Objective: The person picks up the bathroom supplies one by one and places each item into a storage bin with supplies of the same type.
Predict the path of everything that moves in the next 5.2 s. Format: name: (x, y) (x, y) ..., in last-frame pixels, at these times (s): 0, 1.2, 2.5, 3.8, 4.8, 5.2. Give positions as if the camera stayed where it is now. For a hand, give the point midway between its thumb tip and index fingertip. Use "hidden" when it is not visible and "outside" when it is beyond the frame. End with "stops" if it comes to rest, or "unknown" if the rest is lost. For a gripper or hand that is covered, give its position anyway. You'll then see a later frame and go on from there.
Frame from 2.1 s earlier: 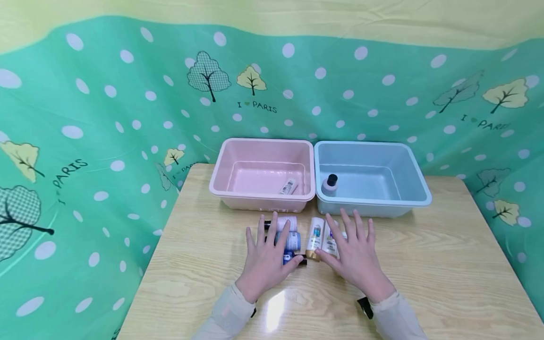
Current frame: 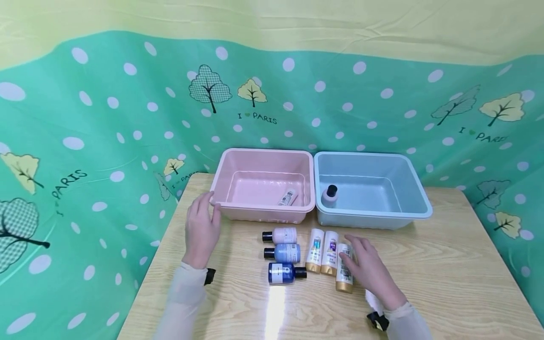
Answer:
white tube with green label and gold cap: (344, 267) (348, 268) (338, 238) (277, 161) (261, 194) (261, 194)
right hand: (342, 246) (343, 253) (335, 219) (274, 149) (280, 152) (300, 167)

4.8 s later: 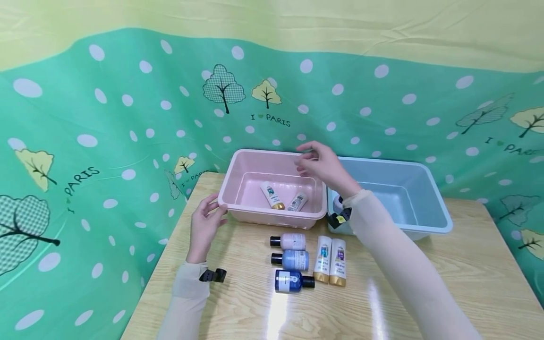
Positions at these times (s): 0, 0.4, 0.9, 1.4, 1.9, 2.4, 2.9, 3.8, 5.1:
white tube with purple label and gold cap: (338, 262) (338, 262) (338, 262) (338, 262) (338, 262) (338, 262) (342, 264) (345, 264) (313, 162)
right hand: (294, 156) (313, 173) (331, 215) (342, 246) (341, 248) (338, 247) (339, 248) (341, 246) (310, 146)

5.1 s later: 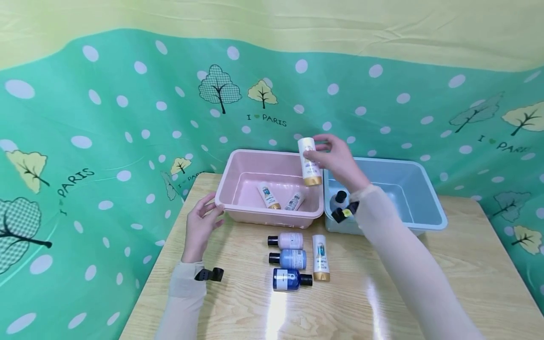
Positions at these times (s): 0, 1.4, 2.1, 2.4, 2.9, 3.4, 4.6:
white tube with purple label and gold cap: (309, 161) (271, 196) stops
right hand: (306, 145) (295, 151) (324, 200) (329, 226) (328, 243) (323, 243) (318, 245)

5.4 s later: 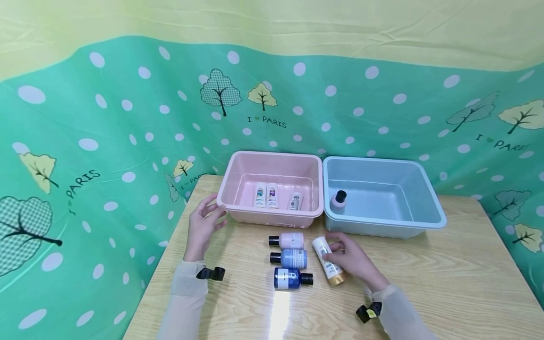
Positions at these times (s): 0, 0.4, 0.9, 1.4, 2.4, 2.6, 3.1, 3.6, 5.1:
white tube with blue label and gold cap: (327, 261) (327, 259) (332, 230) (314, 164) (280, 180) (281, 196) stops
left hand: (216, 200) (216, 200) (216, 200) (216, 200) (216, 200) (216, 199) (216, 200) (217, 200) (255, 231)
right hand: (323, 247) (323, 244) (326, 216) (309, 152) (285, 158) (286, 155) (290, 151) (293, 155) (381, 196)

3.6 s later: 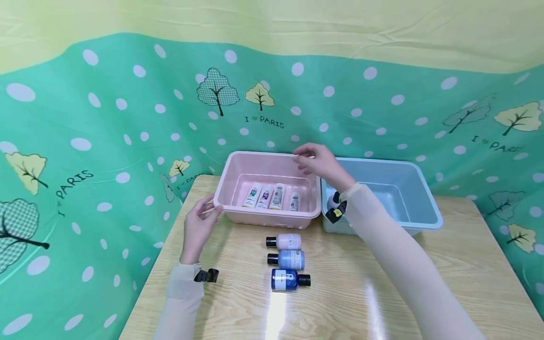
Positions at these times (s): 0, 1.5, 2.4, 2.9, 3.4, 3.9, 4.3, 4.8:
left hand: (213, 200) (252, 233) (271, 258) (275, 278) (276, 281) (278, 284) (277, 283) (278, 277)
right hand: (291, 156) (379, 197) (424, 206) (446, 214) (442, 215) stops

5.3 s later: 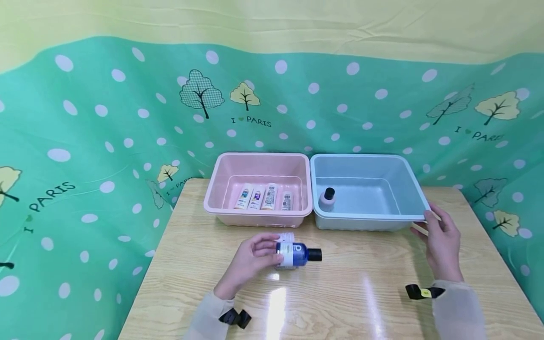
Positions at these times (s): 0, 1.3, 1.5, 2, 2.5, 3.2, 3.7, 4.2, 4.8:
dark blue bottle with black cap: (297, 254) (364, 159) (371, 161) (356, 178) (332, 191) stops
left hand: (277, 249) (351, 150) (359, 151) (352, 166) (355, 157) (303, 186) (277, 225) (261, 241) (262, 244)

